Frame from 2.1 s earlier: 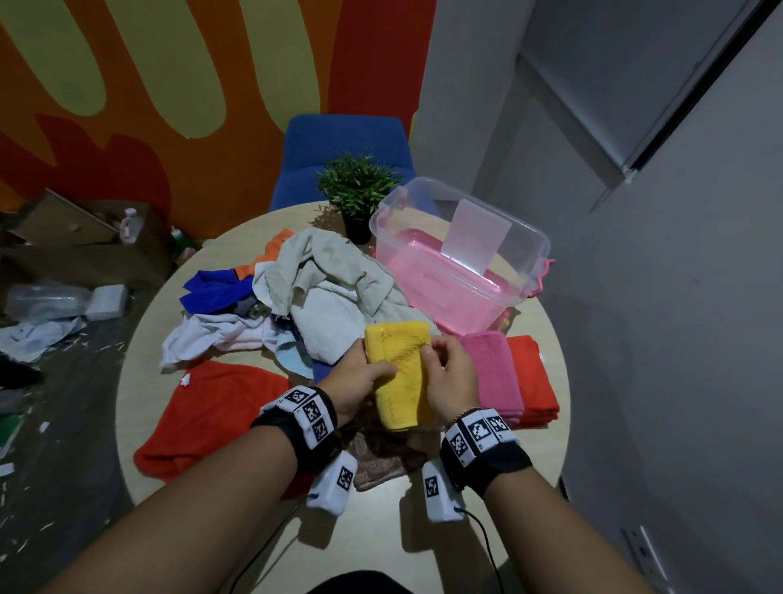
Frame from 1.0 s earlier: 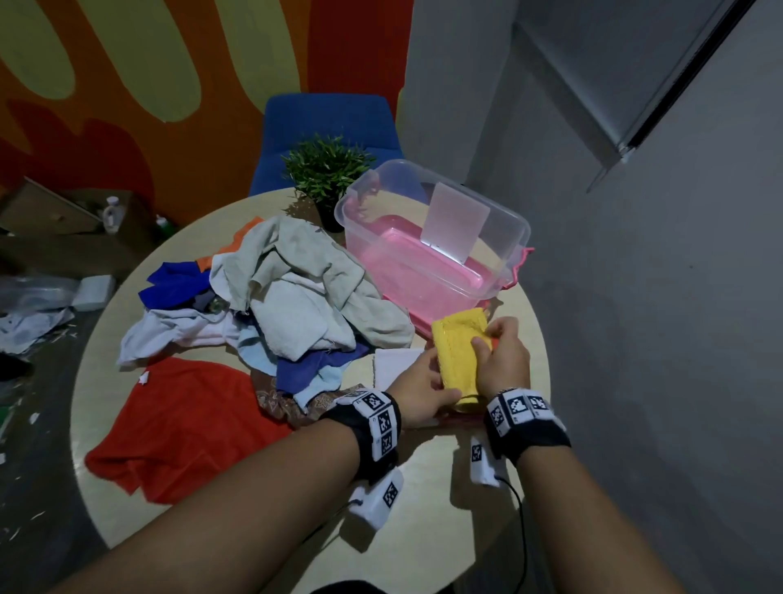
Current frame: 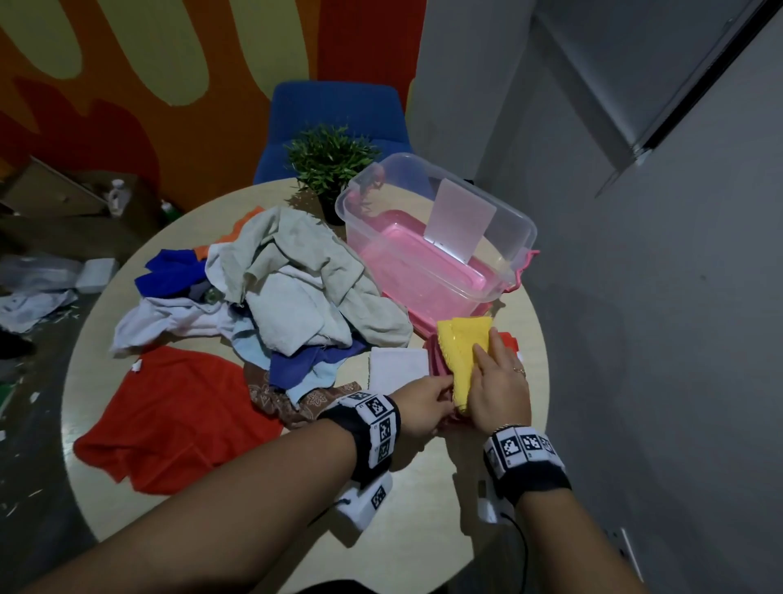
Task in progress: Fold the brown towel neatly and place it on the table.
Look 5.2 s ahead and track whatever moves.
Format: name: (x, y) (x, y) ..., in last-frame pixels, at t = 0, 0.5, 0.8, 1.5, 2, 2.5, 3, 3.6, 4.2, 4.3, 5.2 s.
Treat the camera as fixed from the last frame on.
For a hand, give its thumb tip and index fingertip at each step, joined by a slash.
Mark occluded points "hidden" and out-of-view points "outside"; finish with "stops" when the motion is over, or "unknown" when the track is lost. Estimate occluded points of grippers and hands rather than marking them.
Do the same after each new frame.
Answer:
yellow towel: (464, 359) (459, 368) (441, 372) (249, 471) stops
brown paisley towel: (306, 407) (320, 451) (295, 458) outside outside outside (63, 460) (19, 437) outside (37, 381) (63, 483)
left hand: (452, 402)/(462, 397) (331, 376)/(351, 373) (329, 428)/(343, 396) (301, 347)/(308, 329) (196, 288)/(211, 267) (144, 247)/(133, 221) (171, 196)/(202, 198) (317, 273)/(337, 267) (201, 197)/(217, 200) (177, 172)/(194, 176) (207, 226)/(217, 228)
right hand: (479, 368)/(476, 342) (450, 368)/(470, 338) (456, 353)/(469, 328) (343, 341)/(325, 338) (368, 277)/(349, 274) (420, 233)/(399, 184) (400, 217)/(371, 228) (390, 182)/(375, 182) (362, 228)/(375, 198) (379, 221)/(380, 196) (374, 244)/(367, 237)

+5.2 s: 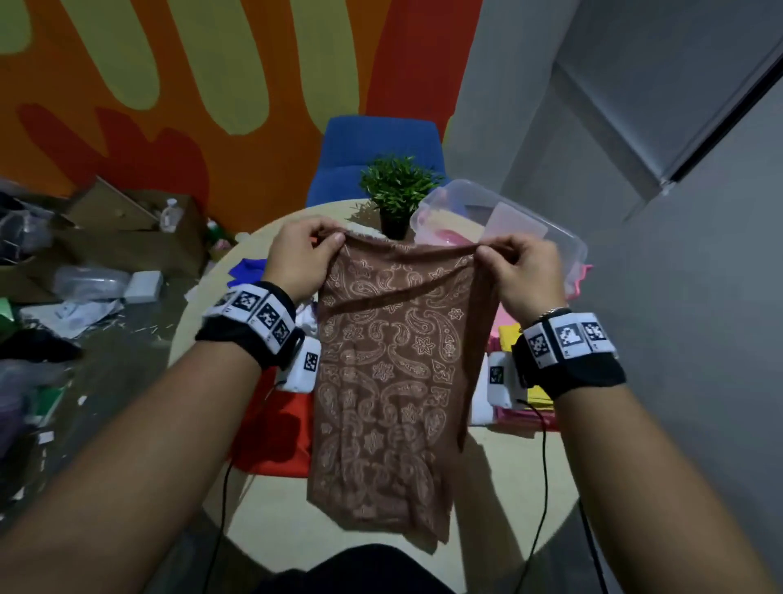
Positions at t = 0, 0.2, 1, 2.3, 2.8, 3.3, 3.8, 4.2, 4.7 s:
brown paisley towel: (391, 380) (381, 404) (378, 440) (398, 365) (400, 384) (405, 365) (389, 438) (390, 430) (397, 408)
left hand: (339, 233)/(346, 234) (338, 307)/(341, 304) (335, 385)/(336, 376) (374, 300)/(373, 299) (352, 325)/(354, 322) (356, 381)/(365, 374) (352, 410)/(353, 405) (356, 408)/(333, 406) (401, 391)/(403, 361)
right hand: (479, 250)/(477, 244) (464, 331)/(455, 326) (434, 405)/(442, 375) (431, 369)/(433, 371) (461, 341)/(453, 341) (454, 371)/(454, 383) (444, 417)/(440, 418) (437, 424)/(447, 422) (390, 402)/(397, 347)

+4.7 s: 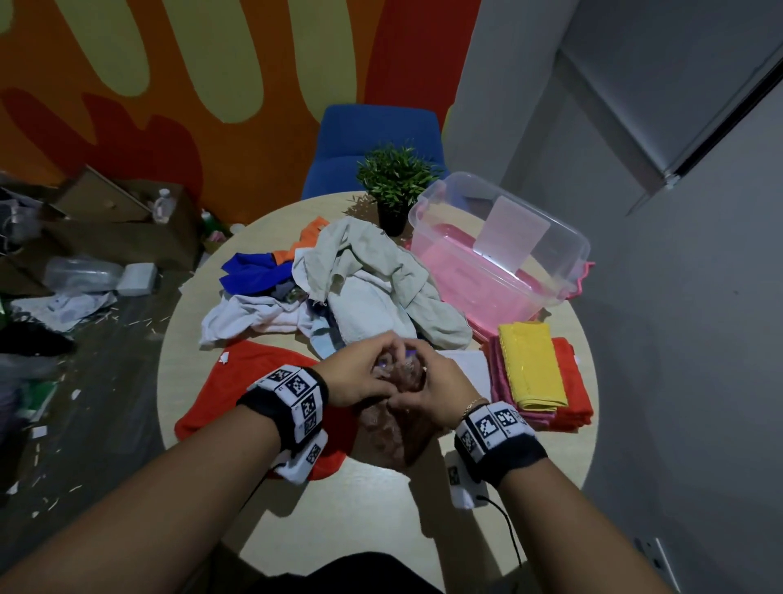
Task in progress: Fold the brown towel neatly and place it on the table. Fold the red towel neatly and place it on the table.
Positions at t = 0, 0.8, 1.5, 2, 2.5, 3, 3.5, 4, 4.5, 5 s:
brown paisley towel: (394, 410) (390, 433) (398, 401) (404, 396) (482, 363) (546, 439) (532, 454) (465, 495) stops
red towel: (247, 389) (247, 389) (247, 389) (247, 389) (247, 389) (247, 389) (247, 389) (267, 405) (351, 424) (396, 366)
left hand: (398, 392)/(401, 362) (363, 461)/(370, 449) (379, 407)/(364, 390) (385, 414)/(387, 402) (435, 384)/(437, 375) (448, 443)/(438, 450) (367, 406)/(360, 399) (308, 431)/(317, 426) (373, 384)/(372, 345) (392, 344)/(413, 316)
right hand: (387, 404)/(394, 347) (415, 453)/(410, 447) (410, 437)/(411, 426) (400, 413)/(417, 366) (459, 375)/(468, 355) (485, 453)/(489, 440) (465, 445)/(477, 435) (411, 438)/(421, 434) (381, 362)/(383, 361) (407, 307)/(399, 303)

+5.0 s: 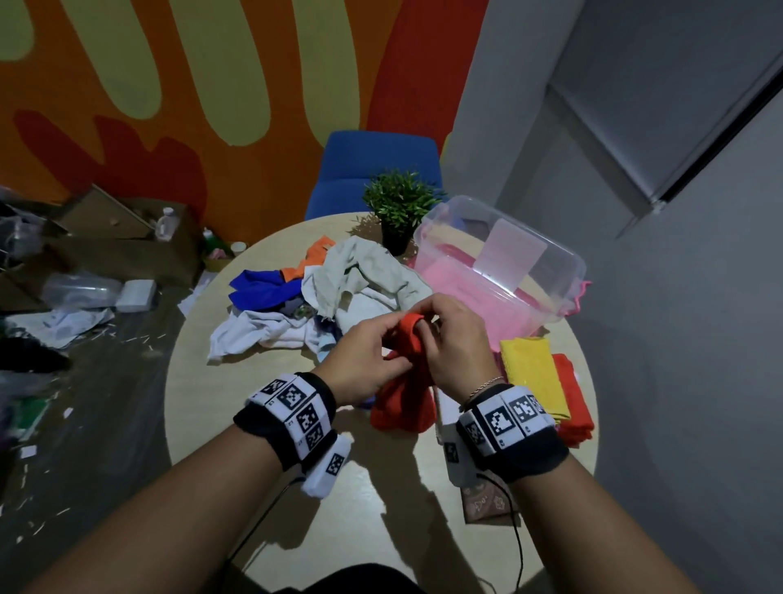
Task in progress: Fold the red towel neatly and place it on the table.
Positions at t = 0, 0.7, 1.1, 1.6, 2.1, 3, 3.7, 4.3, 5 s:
red towel: (406, 380) (398, 370) (394, 329) (397, 332) (371, 410) (363, 448) (374, 448) (376, 463) (398, 350)
left hand: (404, 357)/(425, 330) (358, 337)/(386, 319) (338, 291)/(350, 288) (320, 252)/(324, 248) (329, 405)/(302, 414) (288, 414)/(286, 422) (377, 412)/(392, 404) (413, 432)/(444, 419) (402, 321)/(408, 317)
right hand: (420, 322)/(412, 318) (429, 324)/(414, 321) (476, 300)/(467, 292) (497, 282)/(497, 282) (447, 426)/(461, 435) (435, 391)/(442, 384) (443, 454)/(443, 448) (433, 455)/(427, 454) (465, 340)/(465, 341)

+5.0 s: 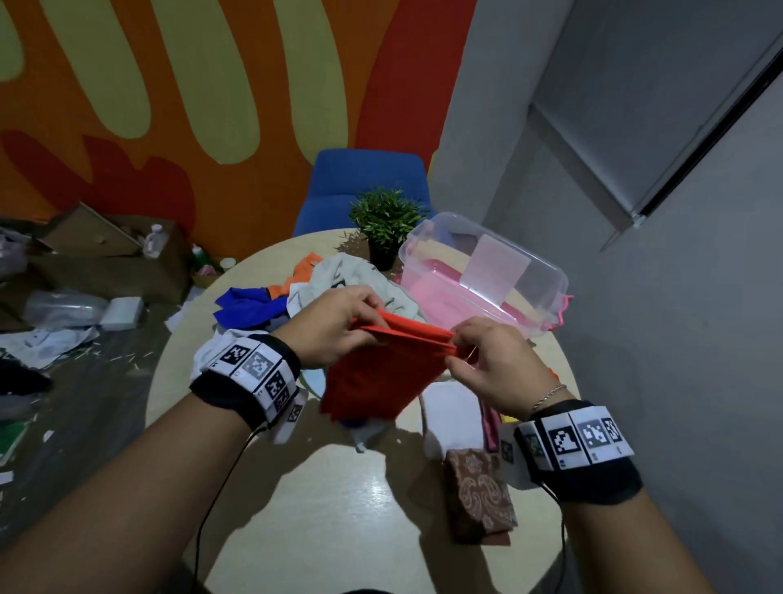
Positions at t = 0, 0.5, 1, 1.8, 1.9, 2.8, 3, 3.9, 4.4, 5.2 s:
red towel: (382, 367) (381, 356) (387, 347) (404, 337) (409, 327) (398, 402) (399, 343) (406, 330) (375, 480) (372, 460)
left hand: (384, 339)/(390, 335) (369, 298)/(378, 295) (368, 301)/(370, 290) (366, 280)/(378, 274) (367, 281)/(376, 277) (363, 368)/(363, 372) (367, 291)/(375, 283) (371, 292)/(378, 276) (347, 504)/(346, 497) (363, 460)/(356, 451)
right hand: (447, 357)/(447, 358) (446, 327)/(460, 328) (459, 316)/(465, 316) (482, 296)/(475, 288) (481, 308)/(471, 295) (449, 369)/(441, 358) (458, 325)/(458, 319) (475, 294)/(460, 276) (418, 482)/(421, 494) (391, 474)/(394, 455)

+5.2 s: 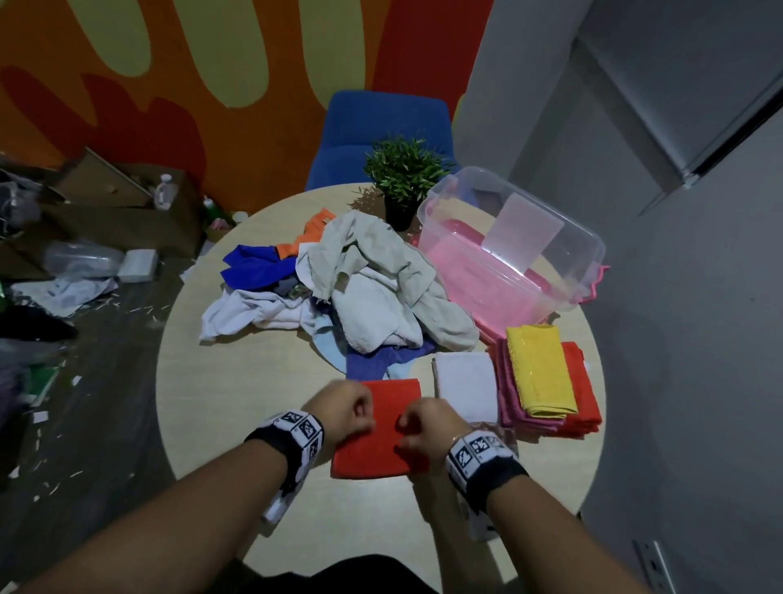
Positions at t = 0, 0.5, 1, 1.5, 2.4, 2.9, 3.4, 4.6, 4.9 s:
red towel: (382, 429) (385, 431) (391, 436) (389, 437) (385, 405) (395, 402) (409, 402) (596, 366) (571, 374)
left hand: (372, 429)/(365, 419) (369, 469)/(367, 462) (384, 421)/(378, 409) (387, 442)/(379, 415) (369, 379)/(372, 374) (364, 392)/(371, 390) (378, 376)/(380, 384) (556, 401)/(566, 380) (546, 394)/(549, 387)
right hand: (401, 443)/(404, 425) (403, 463)/(409, 457) (426, 432)/(419, 424) (402, 447)/(408, 408) (415, 404)/(432, 412) (426, 402)/(423, 392) (452, 404)/(446, 397) (606, 370)/(617, 341) (571, 374)/(575, 346)

